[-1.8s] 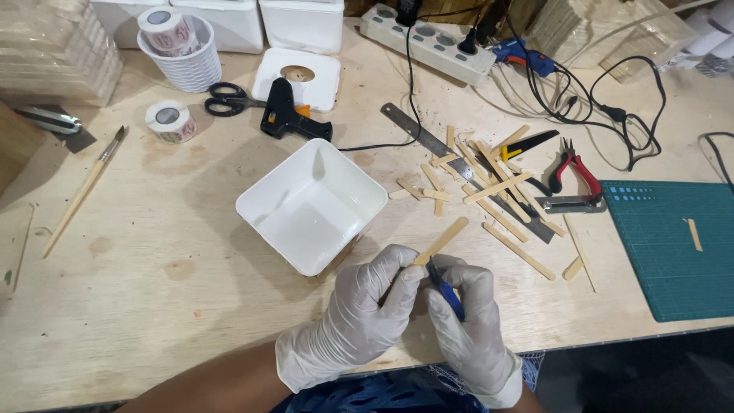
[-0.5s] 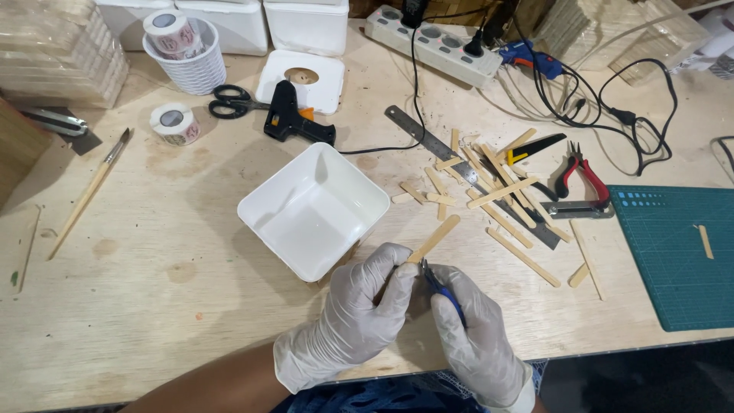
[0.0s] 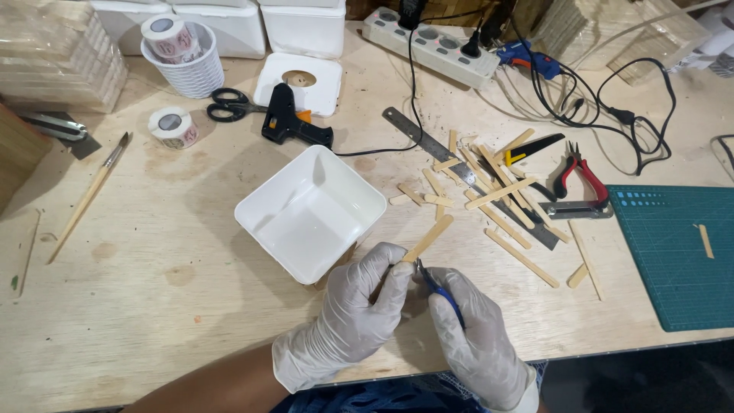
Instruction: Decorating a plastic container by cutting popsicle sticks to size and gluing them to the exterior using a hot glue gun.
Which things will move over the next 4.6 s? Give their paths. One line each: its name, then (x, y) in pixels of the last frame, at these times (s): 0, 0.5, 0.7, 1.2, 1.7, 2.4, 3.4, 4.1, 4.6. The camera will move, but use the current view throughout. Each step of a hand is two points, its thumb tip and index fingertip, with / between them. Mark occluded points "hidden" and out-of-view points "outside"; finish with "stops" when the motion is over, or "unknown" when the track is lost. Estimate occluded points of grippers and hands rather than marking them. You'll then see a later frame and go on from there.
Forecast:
wooden popsicle stick: (414, 252) (418, 257) (420, 257) (421, 259) (421, 261) (419, 256) (421, 248) (429, 258) (433, 264)
left hand: (406, 267)/(406, 272) (410, 272)/(409, 281) (412, 273)/(412, 281) (412, 275)/(409, 282) (410, 275)/(409, 280) (407, 269)/(405, 282) (406, 258)/(429, 270) (417, 268)/(421, 272) (422, 273)/(425, 277)
right hand: (434, 298)/(416, 276) (435, 296)/(422, 276) (436, 296)/(422, 279) (436, 298)/(419, 287) (433, 299)/(417, 287) (425, 292)/(423, 273) (449, 305)/(442, 287) (447, 310)/(447, 278) (446, 306)/(430, 284)

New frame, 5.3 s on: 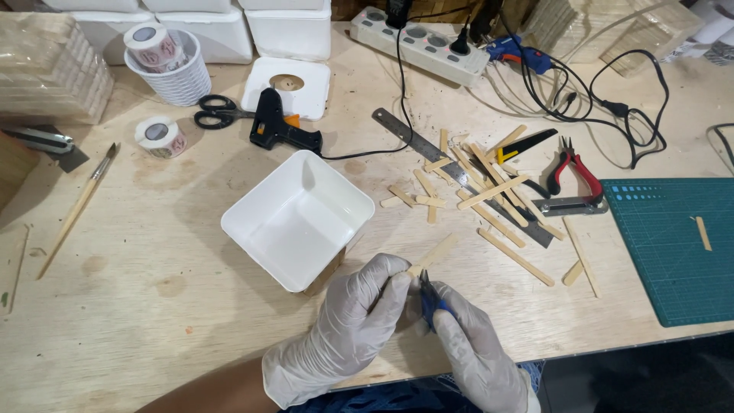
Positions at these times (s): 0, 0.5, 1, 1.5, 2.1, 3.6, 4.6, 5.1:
wooden popsicle stick: (419, 267) (418, 265) (414, 264) (411, 261) (414, 262) (411, 262) (439, 278) (461, 296)
blue-handled cutters: (431, 301) (435, 299) (435, 297) (429, 294) (431, 295) (435, 295) (508, 255) (537, 266)
left hand: (406, 275)/(412, 285) (406, 275)/(410, 282) (404, 274)/(408, 279) (400, 270)/(403, 281) (404, 274)/(405, 280) (401, 267)/(404, 279) (426, 295)/(429, 285) (444, 314)/(441, 314)
right hand: (440, 315)/(413, 284) (434, 308)/(413, 283) (431, 304)/(415, 279) (430, 304)/(413, 275) (429, 303)/(411, 280) (435, 305)/(408, 285) (475, 251)/(469, 255) (489, 259)/(492, 269)

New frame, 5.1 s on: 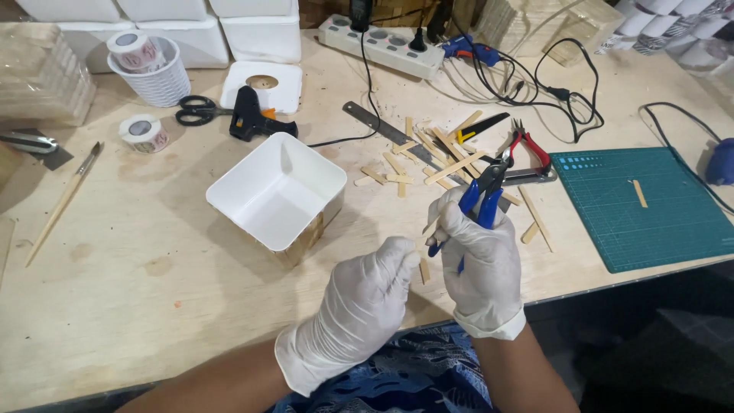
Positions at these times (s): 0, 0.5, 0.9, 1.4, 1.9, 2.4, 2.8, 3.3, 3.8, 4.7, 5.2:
wooden popsicle stick: (422, 239) (436, 259) (454, 237) (405, 198) (402, 196) (399, 194) (395, 187) (401, 195) (401, 199) (401, 214) (389, 222)
blue-handled cutters: (481, 202) (501, 221) (531, 193) (425, 250) (424, 247) (431, 242) (423, 239) (420, 242) (417, 243) (421, 251) (430, 236)
left hand: (409, 256)/(408, 259) (419, 276)/(423, 271) (437, 235)/(457, 256) (403, 226)/(400, 234) (395, 223)/(395, 229) (392, 219)/(393, 229) (383, 214)/(385, 218) (383, 219)/(386, 222) (384, 224)/(386, 230) (386, 234)/(390, 234) (384, 229)/(380, 240)
right hand: (442, 202)/(445, 210) (462, 230)/(453, 236) (503, 200)/(484, 193) (433, 251)/(423, 249) (425, 250)/(423, 243) (437, 235)/(416, 250) (421, 240)/(420, 251) (416, 243)/(419, 251) (413, 244)/(413, 224) (411, 249)/(410, 249) (424, 234)/(420, 255)

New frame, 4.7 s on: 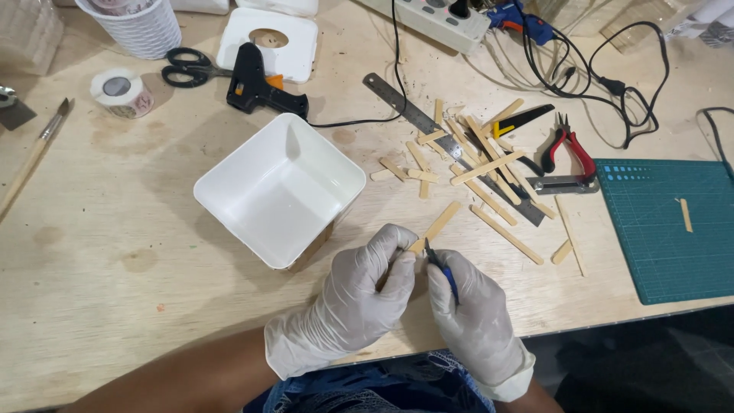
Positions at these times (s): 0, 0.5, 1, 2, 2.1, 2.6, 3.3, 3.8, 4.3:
wooden popsicle stick: (428, 234) (413, 244) (415, 230) (421, 239) (414, 237) (403, 229) (406, 209) (408, 170) (398, 151)
blue-handled cutters: (442, 270) (454, 255) (456, 184) stops
black hot glue gun: (257, 86) (257, 86) (257, 86) (257, 86) (257, 86) (252, 82) (509, 136) (482, 178) (477, 184)
left hand: (407, 257)/(412, 257) (405, 250)/(400, 266) (418, 241)/(421, 242) (409, 241)/(414, 244) (403, 241)/(412, 243) (387, 245)/(407, 234) (394, 233)/(414, 213) (400, 179)/(411, 174) (394, 165)/(402, 159)
right hand: (432, 271)/(430, 267) (450, 257)/(441, 276) (443, 188)/(474, 173) (403, 127)/(402, 113) (345, 112)/(351, 93) (272, 117)/(273, 76) (490, 163)/(505, 140) (474, 189)/(468, 184) (488, 174)/(478, 182)

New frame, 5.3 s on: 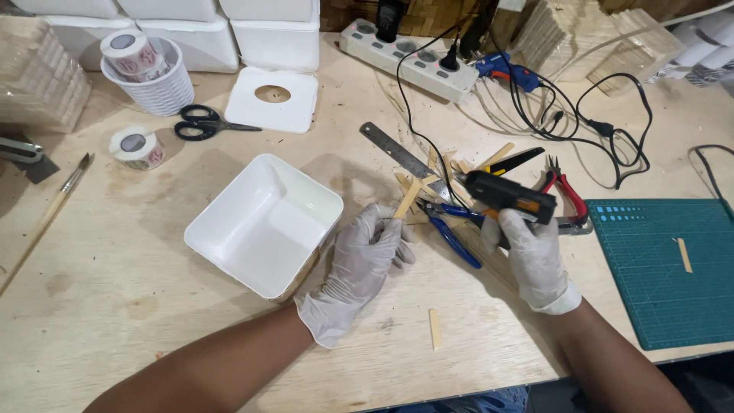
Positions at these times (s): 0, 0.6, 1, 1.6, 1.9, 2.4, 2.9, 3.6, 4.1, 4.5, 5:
wooden popsicle stick: (406, 201) (418, 215) (418, 210) (420, 214) (421, 214) (419, 213) (418, 213) (409, 218) (407, 217) (408, 209) (403, 222)
black hot glue gun: (509, 200) (615, 170) (515, 205) (480, 215) (476, 214) (475, 216) (474, 219) (464, 234) (446, 244) (448, 238) (476, 231)
left hand: (400, 223)/(406, 222) (405, 234)/(410, 224) (412, 231)/(417, 219) (412, 236)/(416, 220) (414, 235)/(417, 223) (415, 236)/(414, 220) (411, 234)/(412, 220) (406, 236)/(409, 224) (403, 234)/(410, 224) (396, 234)/(405, 218) (399, 241)/(405, 227)
right hand: (503, 206)/(498, 203) (635, 182)/(563, 181) (534, 202)/(488, 211) (476, 211)/(473, 227) (472, 220)/(469, 229) (470, 224)/(474, 239) (470, 229)/(471, 245) (448, 244)/(462, 229) (461, 251)/(454, 224) (487, 244)/(467, 220) (460, 245)/(462, 234)

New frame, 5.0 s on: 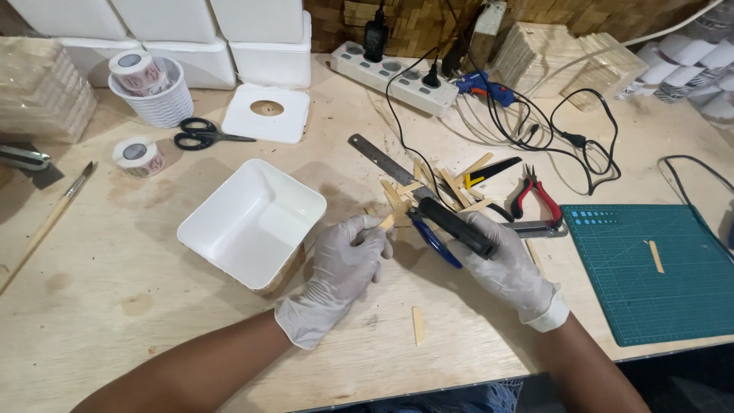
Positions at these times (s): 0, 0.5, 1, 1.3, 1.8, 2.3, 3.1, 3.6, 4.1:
wooden popsicle stick: (389, 220) (407, 241) (396, 234) (395, 228) (394, 226) (386, 197) (409, 221) (403, 222) (396, 223)
black hot glue gun: (455, 227) (457, 228) (458, 244) (459, 247) (450, 251) (484, 234) (474, 218) (466, 223) (456, 230)
left hand: (385, 237)/(390, 225) (390, 254)/(397, 254) (380, 244)/(376, 242) (383, 240)/(378, 241) (376, 240)/(377, 244) (377, 219)/(387, 213) (396, 241)/(402, 232) (394, 244)/(395, 238) (392, 241)/(393, 234)
right hand: (442, 241)/(443, 231) (436, 242)/(444, 236) (451, 259)/(451, 231) (449, 262)/(448, 229) (467, 258)/(449, 228) (467, 240)/(467, 219) (471, 223)/(463, 232) (462, 230)/(462, 232) (448, 240)/(457, 218)

